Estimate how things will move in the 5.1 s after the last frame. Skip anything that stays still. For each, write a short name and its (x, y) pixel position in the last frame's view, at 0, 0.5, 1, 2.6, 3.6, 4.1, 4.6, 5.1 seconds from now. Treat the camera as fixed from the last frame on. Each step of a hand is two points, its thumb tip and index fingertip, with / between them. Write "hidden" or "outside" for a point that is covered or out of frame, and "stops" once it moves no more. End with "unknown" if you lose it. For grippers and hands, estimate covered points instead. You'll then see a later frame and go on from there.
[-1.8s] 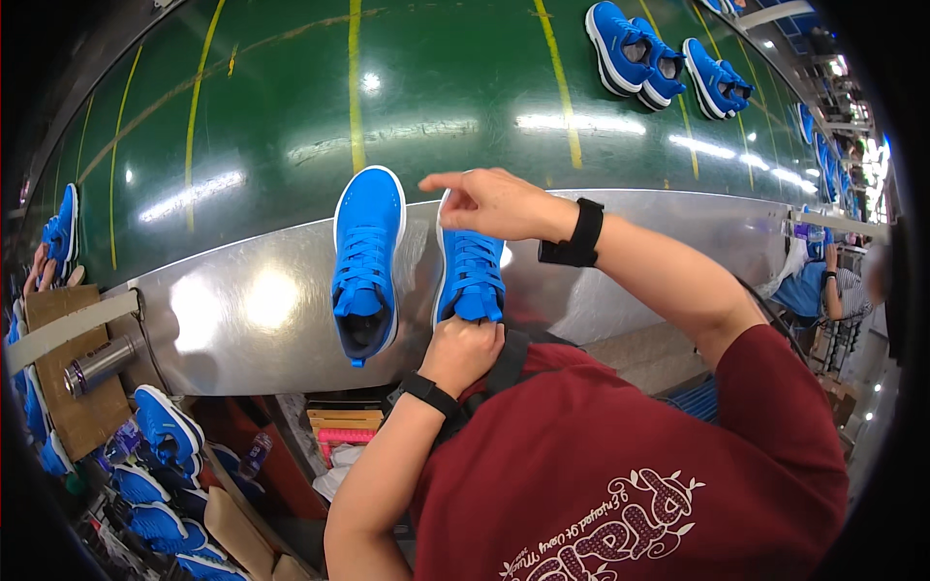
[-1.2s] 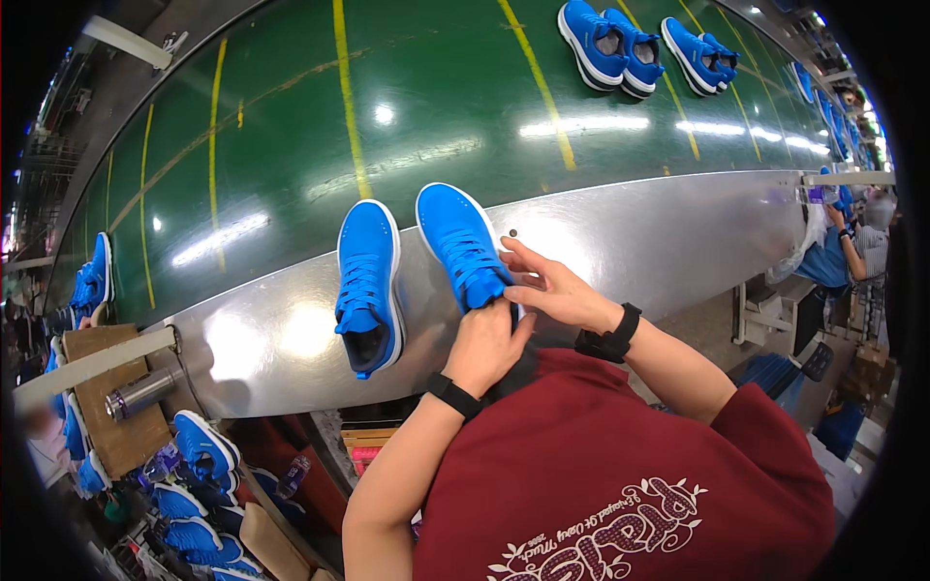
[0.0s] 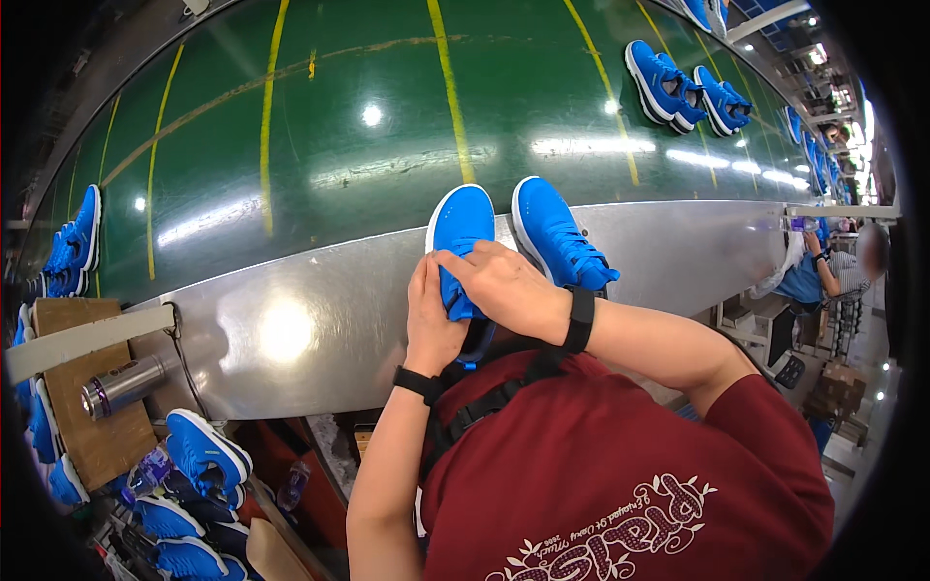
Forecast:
left hand: (462, 303)/(434, 252) (480, 306)/(451, 258) (483, 308)/(449, 257) (468, 305)/(435, 257) (466, 301)/(428, 262) (470, 303)/(431, 261) stops
right hand: (471, 284)/(442, 256) (465, 300)/(434, 288) (453, 268)/(431, 264) (496, 295)/(470, 266) (499, 289)/(493, 256) (490, 280)/(489, 245) (494, 280)/(466, 258) (471, 266)/(453, 247)

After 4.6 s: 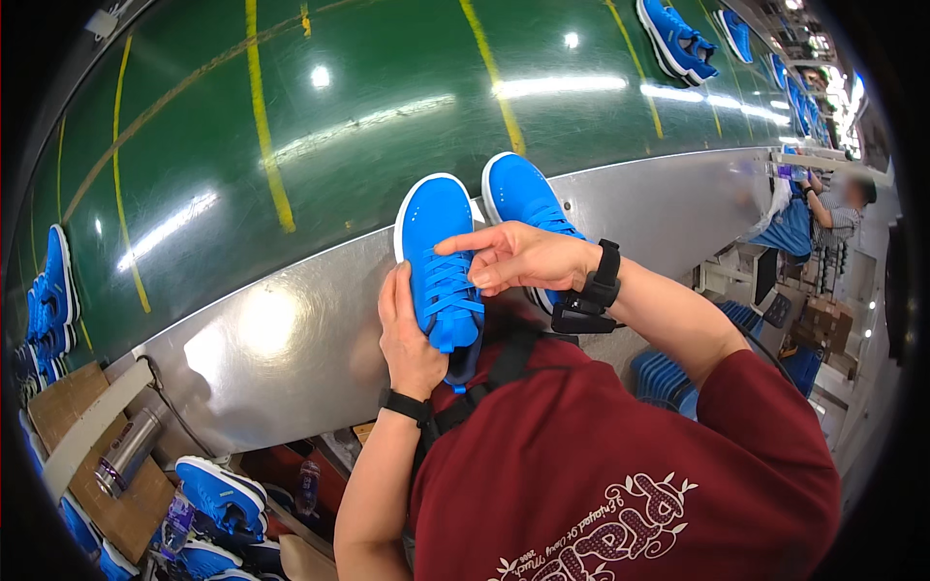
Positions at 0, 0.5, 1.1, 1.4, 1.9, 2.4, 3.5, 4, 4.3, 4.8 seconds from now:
blue sneaker with white sole: (442, 270) (440, 270) (443, 270) (445, 270) (445, 271) (441, 276) (507, 315) (484, 306) (509, 311) (493, 305)
left hand: (450, 310)/(403, 263) (447, 309)/(403, 265) (449, 307)/(408, 264) (451, 309)/(408, 263) (453, 311)/(408, 265) (448, 309)/(402, 269) (524, 350)/(424, 302) (446, 268)/(408, 255) (462, 256)/(410, 247) (445, 250)/(412, 247)
right hand: (474, 286)/(439, 256) (446, 272)/(421, 253) (449, 291)/(411, 263) (454, 280)/(405, 256) (446, 248)/(415, 221) (490, 307)/(479, 260) (546, 357)/(540, 281) (593, 313)/(574, 290) (560, 359)/(555, 346) (538, 338)/(520, 349)

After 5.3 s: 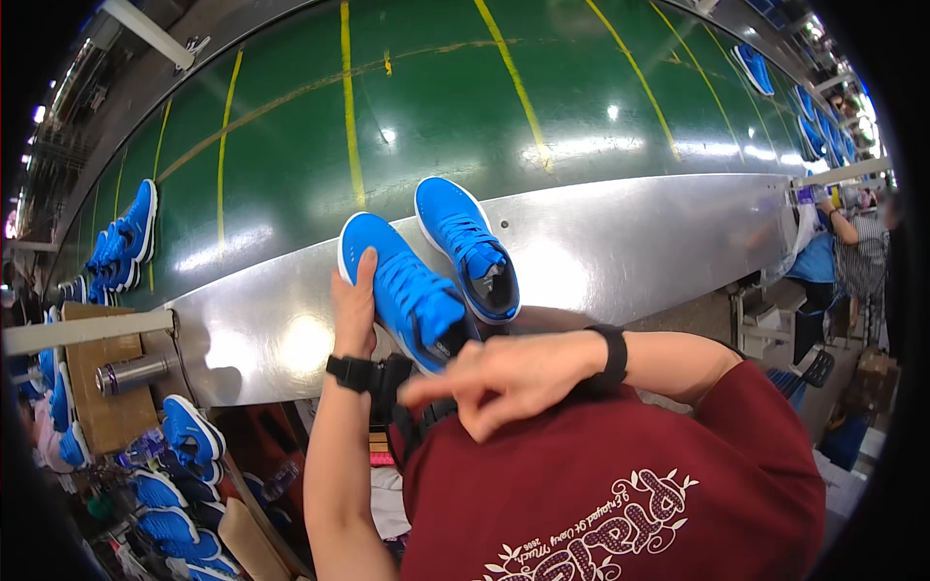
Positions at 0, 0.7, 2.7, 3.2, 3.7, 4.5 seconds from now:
blue sneaker with white sole: (468, 248) (468, 248) (454, 243) (498, 224) (660, 115) (661, 76)
blue sneaker with white sole: (407, 290) (401, 296) (389, 282) (453, 250) (629, 118) (633, 75)
left hand: (371, 247)/(366, 252) (360, 254)/(359, 240) (347, 278)/(332, 275) (378, 267)/(382, 256) (510, 271)/(450, 246) (478, 294)/(438, 264)
right hand: (475, 430)/(406, 394) (485, 288)/(464, 254) (457, 354)/(424, 313) (463, 330)/(465, 287) (626, 151)/(636, 138) (603, 218)/(610, 188)

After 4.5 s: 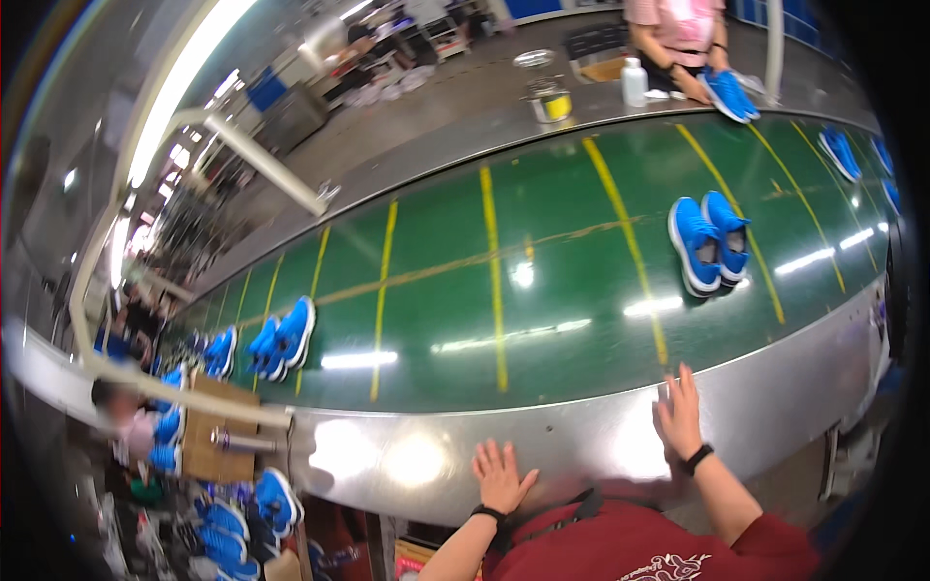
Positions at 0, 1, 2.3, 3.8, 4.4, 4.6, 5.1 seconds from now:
blue sneaker with white sole: (295, 334) (295, 334) (311, 347) (474, 441) (481, 445) (482, 447) (486, 453)
blue sneaker with white sole: (275, 350) (275, 350) (298, 362) (442, 453) (452, 453) (453, 456) (457, 464)
left hand: (536, 470)/(507, 443) (422, 427)/(408, 409) (326, 371)/(315, 368) (467, 514)/(479, 487) (477, 514)/(494, 496) (479, 512)/(493, 491) (446, 491)/(421, 468)
right hand: (659, 406)/(667, 378) (582, 471)/(596, 440) (549, 481)/(567, 453) (502, 474)/(507, 436) (503, 475)/(508, 439) (507, 473)/(510, 436) (504, 482)/(512, 439)

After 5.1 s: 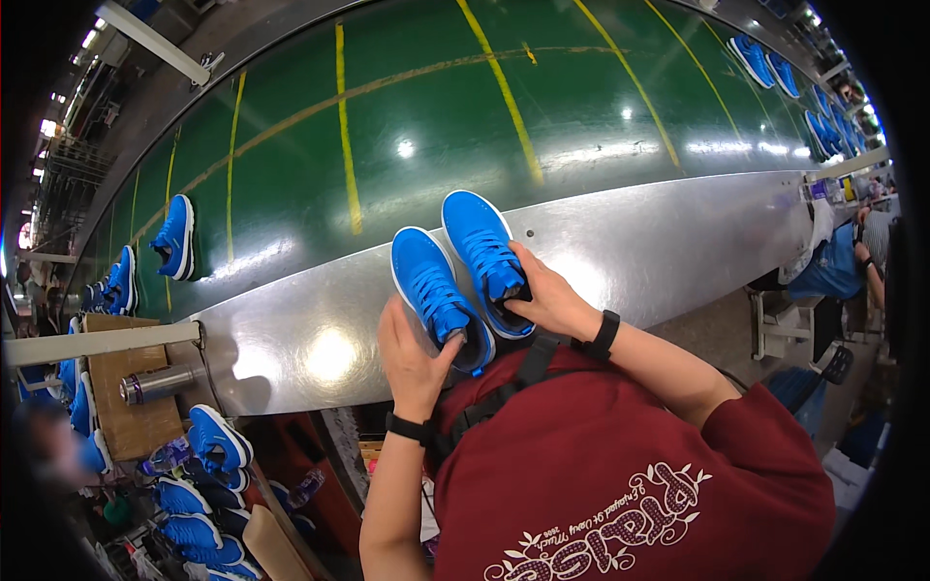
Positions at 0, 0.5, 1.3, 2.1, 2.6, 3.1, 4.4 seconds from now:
blue sneaker with white sole: (487, 261) (487, 262) (487, 255) (477, 256) (505, 244) (524, 241) (516, 243)
left hand: (444, 330)/(406, 303) (454, 336)/(428, 293) (485, 318)/(477, 275) (466, 265)/(469, 252) (483, 256)/(481, 243) (505, 242)/(511, 223) (573, 273)/(558, 235)
right hand: (511, 299)/(513, 240) (523, 288)/(520, 242) (525, 247)/(513, 235) (493, 301)/(501, 246) (510, 296)/(517, 246) (524, 280)/(528, 224) (524, 279)/(521, 223)

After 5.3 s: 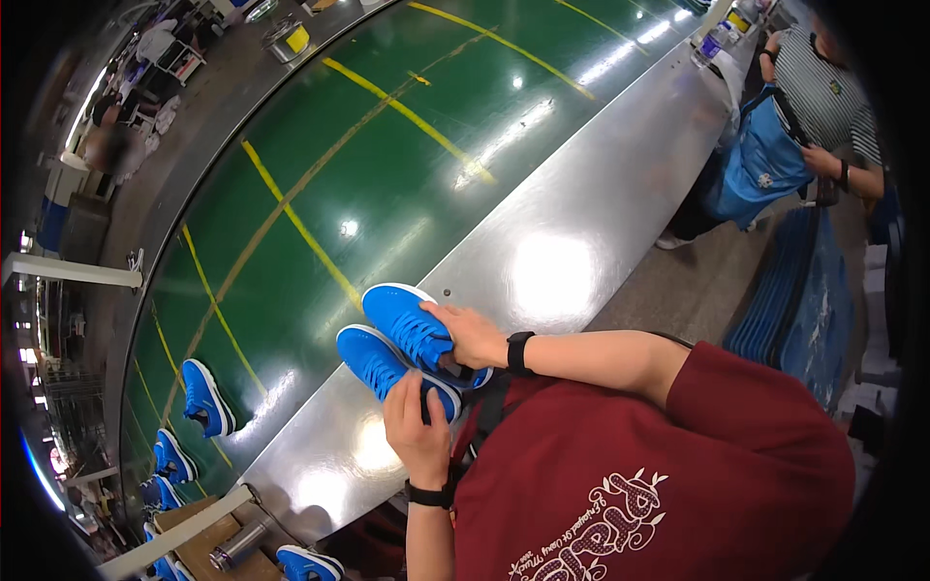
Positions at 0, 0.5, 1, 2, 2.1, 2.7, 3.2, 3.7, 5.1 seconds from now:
blue sneaker with white sole: (420, 333) (421, 343) (409, 344) (405, 352) (404, 352) (401, 354) (395, 380) (401, 365) (369, 126)
blue sneaker with white sole: (392, 373) (392, 373) (392, 373) (392, 373) (392, 373) (392, 373) (392, 373) (379, 377) (330, 149)
left hand: (429, 390)/(411, 368) (452, 386)/(447, 364) (482, 388)/(478, 378) (474, 391)/(477, 391) (474, 393)/(476, 392) (470, 398)/(472, 397) (422, 433)/(411, 421) (403, 417)/(360, 402) (429, 397)/(373, 386)
right hand: (441, 362)/(423, 305) (461, 346)/(433, 320) (438, 358)/(412, 339) (433, 361)/(407, 348) (433, 362)/(406, 350) (436, 371)/(406, 367) (453, 406)/(437, 396) (437, 439)/(413, 415) (420, 251)/(406, 218)

